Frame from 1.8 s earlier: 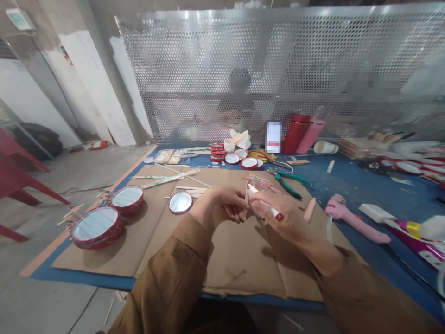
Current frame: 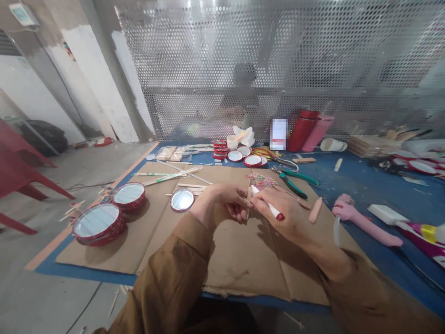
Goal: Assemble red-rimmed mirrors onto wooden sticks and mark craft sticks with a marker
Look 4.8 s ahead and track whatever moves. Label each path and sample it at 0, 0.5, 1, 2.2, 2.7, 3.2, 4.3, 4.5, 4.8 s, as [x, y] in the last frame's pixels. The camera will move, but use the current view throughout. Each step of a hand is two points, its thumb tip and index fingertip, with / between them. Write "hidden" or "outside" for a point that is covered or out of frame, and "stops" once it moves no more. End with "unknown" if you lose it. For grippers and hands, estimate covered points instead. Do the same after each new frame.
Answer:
right hand: [255, 200]/[256, 209] [255, 200]/[254, 208] [257, 199]/[258, 208] [255, 199]/[254, 208] [255, 200]/[255, 207] [263, 192]/[265, 195] [261, 196]/[263, 198] stops

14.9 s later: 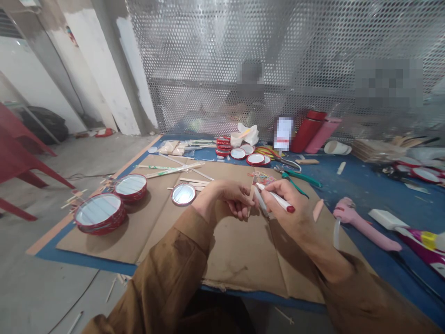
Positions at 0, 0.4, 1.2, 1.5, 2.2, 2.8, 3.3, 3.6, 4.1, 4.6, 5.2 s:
white marker with red end: [276, 198] [272, 197] [270, 198] [310, 191] [276, 196] stops
right hand: [264, 192]/[265, 196] [261, 193]/[262, 194] [261, 193]/[262, 195] [296, 178]/[299, 181] [266, 188]/[267, 195] stops

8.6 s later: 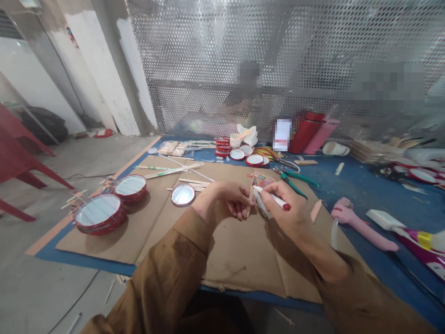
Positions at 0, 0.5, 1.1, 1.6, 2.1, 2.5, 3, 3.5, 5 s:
white marker with red end: [273, 197] [273, 197] [275, 197] [273, 197] [275, 196] [271, 196] [272, 196] [274, 196] [281, 187]
right hand: [263, 192]/[264, 197] [262, 192]/[263, 196] [265, 190]/[265, 194] [263, 191]/[266, 195] [264, 190]/[265, 194] [261, 191]/[262, 194] [261, 191]/[262, 194] [264, 190]/[264, 193] [270, 180]/[267, 183]

